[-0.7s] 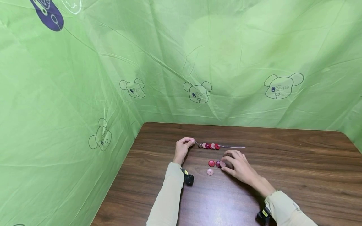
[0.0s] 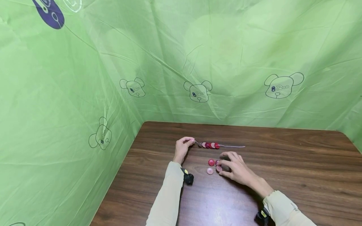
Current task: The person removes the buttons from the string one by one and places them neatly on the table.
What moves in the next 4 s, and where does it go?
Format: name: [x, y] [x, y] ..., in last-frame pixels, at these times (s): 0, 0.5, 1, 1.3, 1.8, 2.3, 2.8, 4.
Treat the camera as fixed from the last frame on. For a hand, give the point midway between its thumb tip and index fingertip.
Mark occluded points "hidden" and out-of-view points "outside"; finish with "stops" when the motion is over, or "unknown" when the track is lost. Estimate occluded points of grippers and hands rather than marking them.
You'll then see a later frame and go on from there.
right hand: [218, 170] [217, 172] [216, 172] [216, 169] [218, 157] [219, 150] [218, 148] [218, 147]

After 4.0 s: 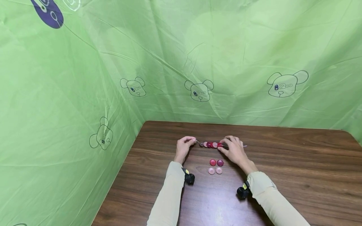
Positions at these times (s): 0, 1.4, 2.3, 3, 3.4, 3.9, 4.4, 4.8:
red button: [220, 145] [228, 146] [231, 146] [234, 145] [236, 146] [238, 146] [240, 146] [242, 145]
right hand: [219, 146] [227, 148] [231, 148] [234, 147] [236, 147] [238, 147] [240, 147] [242, 147]

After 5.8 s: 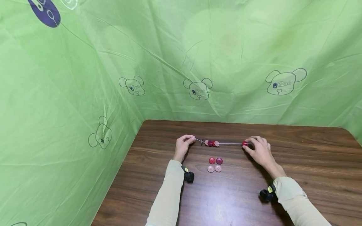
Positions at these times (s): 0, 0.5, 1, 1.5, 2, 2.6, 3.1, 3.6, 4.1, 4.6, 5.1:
red button: [244, 144] [247, 144] [249, 143] [250, 143] [252, 144] [254, 143] [255, 143] [252, 143] [246, 144] [239, 148] [233, 152]
right hand: [245, 145] [247, 145] [249, 145] [251, 145] [253, 145] [255, 144] [255, 144] [253, 144] [246, 146] [239, 149] [233, 154]

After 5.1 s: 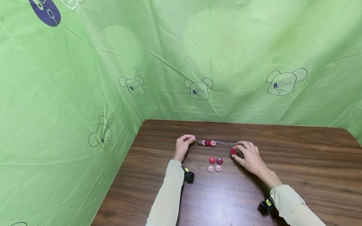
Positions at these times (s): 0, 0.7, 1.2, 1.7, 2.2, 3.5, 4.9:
red button: [233, 152] [228, 157] [227, 160] stops
right hand: [233, 154] [228, 159] [227, 161] [226, 161] [226, 161] [222, 148] [212, 144]

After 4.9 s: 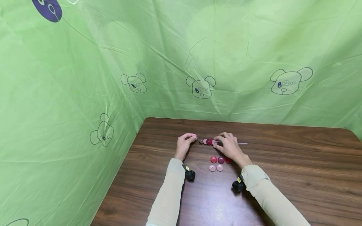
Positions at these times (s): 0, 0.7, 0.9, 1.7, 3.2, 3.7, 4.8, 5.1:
pink button: [215, 143] [216, 142] [218, 143] [224, 143] [231, 143] [234, 143] [239, 143] [241, 142]
right hand: [214, 143] [216, 144] [217, 143] [223, 144] [231, 144] [234, 144] [239, 143] [241, 143]

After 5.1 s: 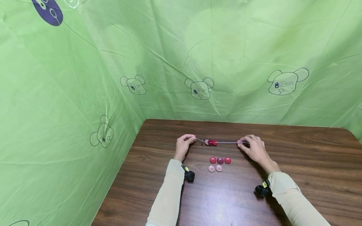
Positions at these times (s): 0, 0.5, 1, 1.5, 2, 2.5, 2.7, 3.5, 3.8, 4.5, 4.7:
pink button: [239, 143] [241, 143] [242, 143] [244, 143] [245, 143] [246, 142] [248, 142] [251, 142] stops
right hand: [240, 143] [242, 143] [243, 143] [245, 143] [245, 143] [247, 143] [248, 143] [251, 142] stops

